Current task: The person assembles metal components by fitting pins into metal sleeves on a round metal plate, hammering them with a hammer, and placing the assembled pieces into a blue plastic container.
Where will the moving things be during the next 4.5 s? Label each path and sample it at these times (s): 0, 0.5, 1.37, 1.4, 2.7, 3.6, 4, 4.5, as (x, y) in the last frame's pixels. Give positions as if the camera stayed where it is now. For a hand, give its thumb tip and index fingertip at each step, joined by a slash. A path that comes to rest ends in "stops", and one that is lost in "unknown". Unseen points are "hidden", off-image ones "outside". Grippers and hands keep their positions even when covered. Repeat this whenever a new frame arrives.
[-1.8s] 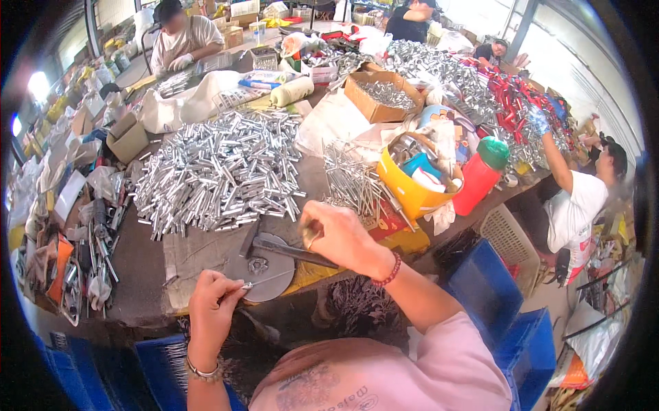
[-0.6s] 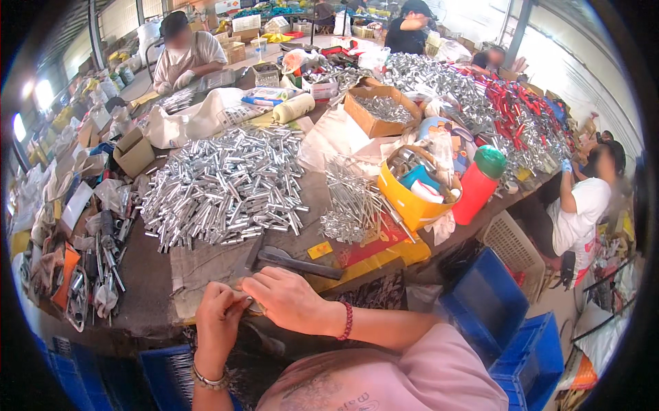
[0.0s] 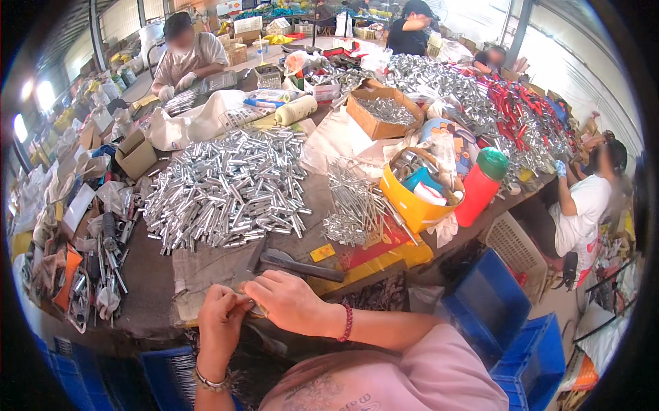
dark-handled hammer: (291, 266) (291, 266) (282, 287) (281, 284) (287, 260) stops
silver metal sleeve: (248, 300) (246, 302) (258, 296) (258, 296) (251, 303) (260, 303) (226, 316) hidden
thin metal pin: hidden hidden (275, 293) (274, 291) (273, 313) (280, 326) (255, 346) hidden
left hand: (246, 305)/(243, 300) (243, 311)/(241, 305) (253, 302)/(251, 294) (253, 302)/(251, 294) (247, 308)/(247, 295) (257, 316)/(240, 294) (235, 330)/(216, 310) (201, 403)/(192, 404)
right hand: (258, 301)/(248, 290) (264, 300)/(255, 293) (315, 297)/(290, 289) (313, 295)/(289, 286) (292, 319)/(286, 308) (292, 344)/(282, 333) (294, 331)/(278, 318) (299, 276)/(296, 262)

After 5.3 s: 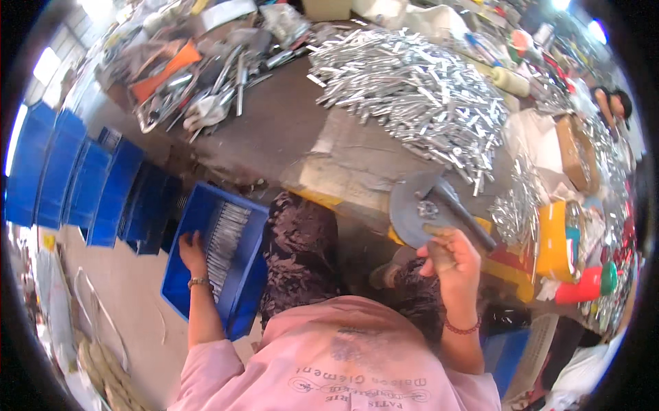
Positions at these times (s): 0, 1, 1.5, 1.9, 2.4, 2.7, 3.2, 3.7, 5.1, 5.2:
left hand: (201, 234)/(192, 233) (382, 144)/(378, 130) (400, 124)/(407, 94) (392, 123)/(397, 107) (362, 142)/(363, 130) (415, 162)/(429, 141) (363, 158)/(367, 147) (430, 155)/(434, 154) (392, 158)/(393, 151) (381, 154)/(380, 150)
right hand: (433, 242)/(429, 233) (414, 251)/(416, 237) (411, 247)/(415, 233) (409, 246)/(413, 232) (416, 254)/(417, 242) (411, 254)/(412, 241) (414, 252)/(416, 243) stops

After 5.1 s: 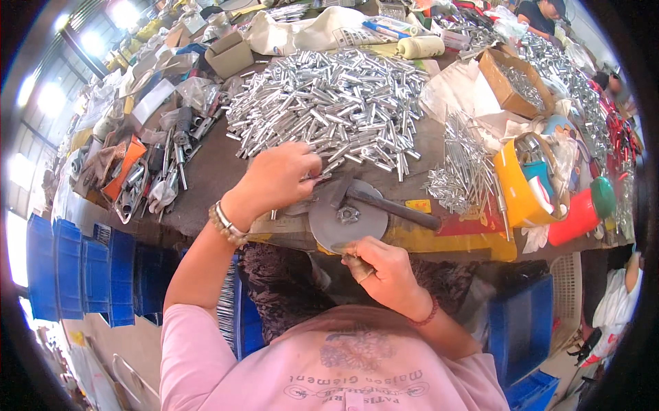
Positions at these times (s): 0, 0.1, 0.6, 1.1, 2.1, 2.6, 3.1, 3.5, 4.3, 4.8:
left hand: (309, 180)/(309, 174) (298, 182)/(296, 178) (337, 165)/(347, 138) (302, 164)/(304, 160) (254, 307)/(256, 319) unknown
right hand: (350, 259)/(347, 253) (351, 259)/(348, 253) (351, 258)/(348, 253) (349, 257)/(350, 252) (373, 245)/(368, 235) (393, 231)/(388, 220) (361, 292)/(348, 283) (350, 319)/(344, 320) (392, 298)/(390, 288) (383, 298)/(376, 291)

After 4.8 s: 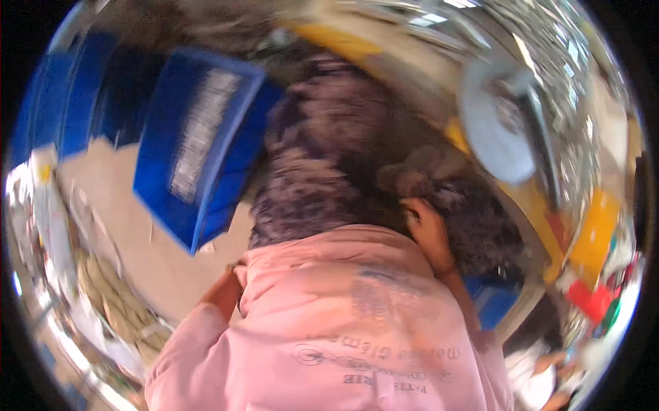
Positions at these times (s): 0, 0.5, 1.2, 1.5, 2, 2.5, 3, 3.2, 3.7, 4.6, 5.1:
silver metal sleeve: hidden hidden hidden hidden hidden (237, 192) (480, 134) (497, 135) (492, 133) (482, 131) (485, 134)
thin metal pin: hidden hidden hidden hidden hidden hidden (554, 171) (518, 166) (514, 153) (498, 151) (512, 163)
left hand: (270, 235)/(270, 228) (292, 234)/(295, 236) (296, 218)/(295, 219) (285, 192)/(283, 193) (265, 169)/(263, 169) (232, 207)/(228, 204) (463, 134)/(472, 115) (478, 130)/(487, 117) (482, 142)/(490, 124) (467, 135)/(482, 124) (468, 135)/(484, 124)
right hand: (408, 213)/(403, 200) (446, 218)/(443, 205) (441, 232)/(442, 221) (410, 211)/(410, 197) (494, 248)/(500, 233) (577, 177)/(581, 159) (556, 195)/(562, 184) (527, 184)/(532, 180) (526, 178)/(528, 174) (524, 183)/(526, 182) (562, 184)/(566, 173)

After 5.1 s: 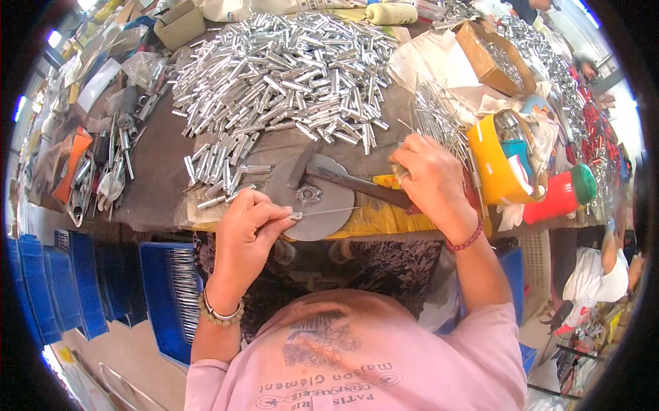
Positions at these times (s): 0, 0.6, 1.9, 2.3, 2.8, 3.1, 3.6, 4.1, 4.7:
dark-handled hammer: (345, 180) (345, 180) (339, 199) (332, 212) (331, 175) stops
silver metal sleeve: (293, 216) (300, 213) (298, 213) (294, 212) (298, 218) (304, 219) (278, 224) hidden hidden
thin metal pin: (329, 211) (321, 209) (329, 209) (326, 216) (323, 224) (319, 248) (298, 272) hidden hidden
left hand: (285, 225)/(285, 213) (291, 220)/(289, 210) (290, 219)/(287, 211) (291, 217)/(289, 207) (290, 224)/(292, 210) (289, 237)/(282, 216) (285, 243)/(260, 210) (186, 306)/(176, 307) (185, 293)/(179, 298)
right hand: (406, 169)/(399, 161) (324, 214)/(319, 205) (374, 219)/(358, 200) (369, 236)/(349, 220) (348, 235)/(350, 229) (328, 268)/(323, 262) (328, 267)/(319, 254) (356, 207)/(351, 195) (354, 221)/(349, 212)

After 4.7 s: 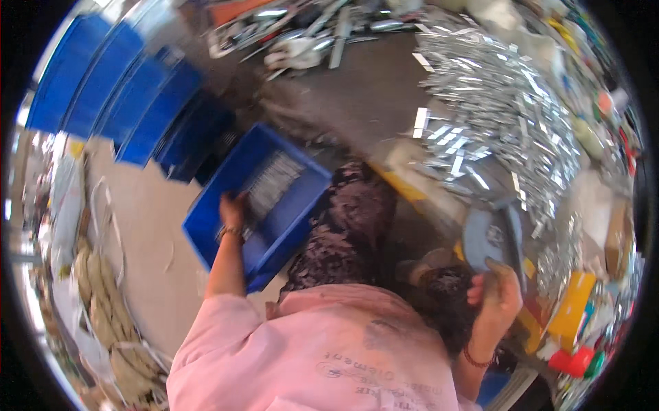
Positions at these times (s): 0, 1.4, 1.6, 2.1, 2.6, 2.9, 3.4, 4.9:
silver metal sleeve: hidden (447, 201) (469, 234) (468, 235) (471, 238) (467, 235) (469, 237) (474, 237)
thin metal pin: hidden hidden (499, 254) (484, 252) (484, 248) (479, 247) (488, 255) (490, 255)
left hand: (243, 193)/(233, 192) (448, 210)/(457, 181) (464, 239)/(471, 228) (462, 237)/(470, 227) (464, 236)/(472, 229) (459, 234)/(471, 227) (460, 235)/(473, 229) (464, 237)/(473, 229)
right hand: (488, 275)/(487, 264) (544, 253)/(547, 247) (503, 272)/(509, 265) (491, 270)/(493, 269) (489, 267)/(492, 264) (499, 262)/(500, 260) (538, 262)/(539, 256) (511, 259)/(521, 240)

